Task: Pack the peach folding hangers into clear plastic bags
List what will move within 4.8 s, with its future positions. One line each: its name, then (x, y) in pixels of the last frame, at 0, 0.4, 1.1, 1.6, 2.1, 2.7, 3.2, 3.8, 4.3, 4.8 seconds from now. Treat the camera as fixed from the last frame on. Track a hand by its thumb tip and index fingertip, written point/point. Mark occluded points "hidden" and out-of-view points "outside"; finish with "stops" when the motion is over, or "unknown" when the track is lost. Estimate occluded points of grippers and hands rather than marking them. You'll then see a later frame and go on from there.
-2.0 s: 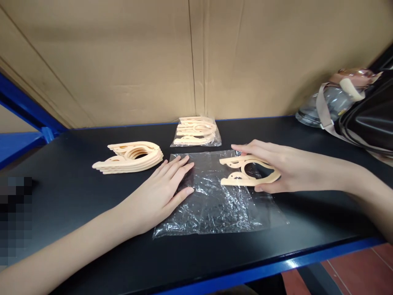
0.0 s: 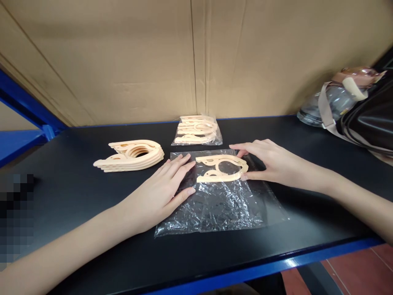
peach folding hanger: (221, 168) (209, 166) (208, 168) (203, 171) (198, 172) stops
clear plastic bag: (217, 193) (215, 192) (217, 194) (215, 198) (213, 196) (213, 196) (210, 199) stops
left hand: (194, 189)/(196, 164) (194, 188)/(196, 163) (192, 182)/(193, 155) (192, 186)/(192, 154) (193, 186)/(194, 156) (193, 186)/(194, 157) (189, 181)/(187, 147) (189, 184)/(189, 149) (188, 181)/(189, 150) (166, 184)/(188, 154)
right hand: (239, 179)/(229, 149) (231, 171)/(223, 151) (235, 167)/(228, 151) (236, 170)/(225, 154) (237, 178)/(220, 157) (237, 178)/(220, 158) (239, 176)/(219, 158) (239, 178)/(219, 159) stops

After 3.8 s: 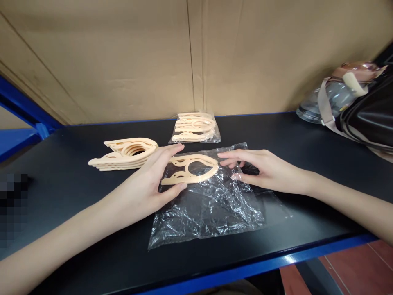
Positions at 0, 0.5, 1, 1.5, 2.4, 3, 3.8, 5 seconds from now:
peach folding hanger: (125, 149) (125, 149) (125, 149) (125, 149) (125, 149) (125, 149) (128, 147) (215, 201)
left hand: (186, 182)/(185, 147) (184, 179)/(185, 148) (162, 183)/(185, 152) (166, 177)/(185, 155) (164, 177)/(173, 151) (148, 149)/(150, 133) (132, 153)/(124, 136) (220, 225)/(209, 174)
right hand: (236, 175)/(216, 156) (234, 176)/(217, 157) (234, 177)/(216, 158) (236, 179)/(215, 156) (235, 179)/(217, 157) (249, 207)/(218, 164) (250, 215)/(220, 154) (224, 225)/(209, 178)

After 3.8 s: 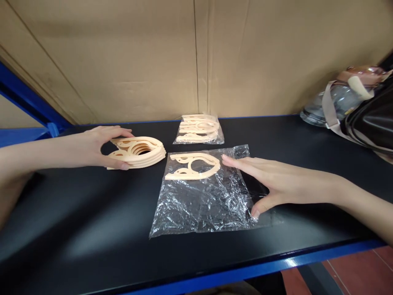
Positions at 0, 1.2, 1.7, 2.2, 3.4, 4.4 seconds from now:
peach folding hanger: (134, 147) (219, 201) (241, 162) (275, 169) (221, 198) (202, 201)
left hand: (138, 153)/(131, 136) (223, 225)/(213, 175) (205, 192)/(202, 153) (186, 194)/(198, 170) (189, 231)/(193, 168) (187, 226)/(194, 167)
right hand: (253, 217)/(224, 156) (227, 225)/(213, 178) (247, 180)/(234, 137) (286, 174)/(256, 145) (243, 215)/(220, 167) (234, 204)/(218, 168)

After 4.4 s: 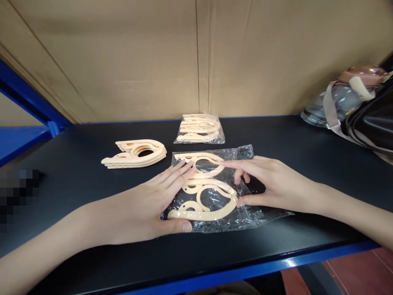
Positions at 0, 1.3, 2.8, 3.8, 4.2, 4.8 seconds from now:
peach folding hanger: (135, 152) (135, 152) (220, 201) (274, 165) (261, 164) (260, 161)
clear plastic bag: (215, 190) (215, 191) (228, 164) (228, 164) (218, 191) (218, 191)
left hand: (188, 224)/(195, 166) (173, 211)/(187, 151) (221, 219)/(216, 185) (189, 173)/(189, 158) (185, 173)/(191, 159) (185, 173)/(193, 160)
right hand: (236, 203)/(219, 167) (237, 194)/(225, 159) (231, 235)/(215, 182) (283, 173)/(257, 143) (265, 180)/(245, 147) (264, 177)/(245, 145)

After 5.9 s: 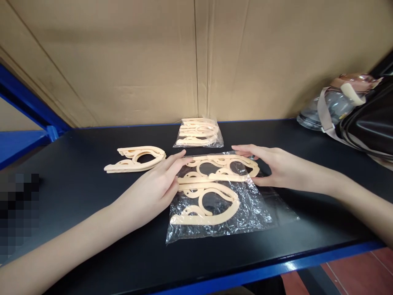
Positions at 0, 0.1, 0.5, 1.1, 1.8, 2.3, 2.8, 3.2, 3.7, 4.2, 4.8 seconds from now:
peach folding hanger: (230, 167) (223, 166) (210, 166) (207, 167) (206, 168) (205, 167) (205, 167) (203, 168) stops
left hand: (178, 176)/(191, 159) (177, 175)/(191, 159) (177, 172)/(190, 155) (193, 179)/(190, 154) (185, 180)/(184, 163) (185, 177)/(185, 165) (183, 179)/(175, 183) (174, 163)/(175, 159) (181, 160)/(182, 157) (175, 163)/(182, 160) (182, 178)/(176, 175)
right hand: (247, 181)/(231, 149) (240, 179)/(227, 149) (233, 171)/(228, 148) (232, 173)/(227, 154) (235, 171)/(228, 155) (235, 170)/(228, 157) (236, 169)/(228, 158) (236, 172)/(226, 159) (236, 173)/(224, 159) (236, 175)/(222, 159) (233, 178)/(221, 148)

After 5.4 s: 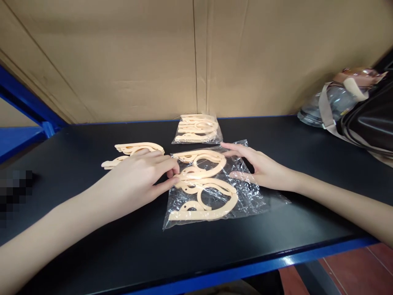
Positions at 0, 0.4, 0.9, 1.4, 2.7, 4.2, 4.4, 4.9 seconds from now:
peach folding hanger: (200, 164) (199, 164) (198, 164) (198, 163) (200, 154) stops
peach folding hanger: (133, 152) (133, 152) (133, 152) (133, 152) (135, 153) (219, 195) (218, 192) (278, 148)
clear plastic bag: (214, 185) (213, 186) (213, 185) (213, 185) (213, 186) (223, 154) stops
left hand: (179, 176)/(172, 180) (169, 185)/(153, 191) (173, 179)/(160, 185) (172, 177)/(156, 184) (135, 167)/(135, 142) (217, 209)/(219, 172) (217, 210)/(216, 168) (186, 212)/(196, 161)
right hand: (231, 177)/(221, 143) (234, 171)/(223, 146) (235, 176)/(222, 153) (233, 174)/(222, 152) (240, 182)/(215, 155) (225, 228)/(212, 182) (228, 211)/(212, 173) (282, 163)/(263, 125)

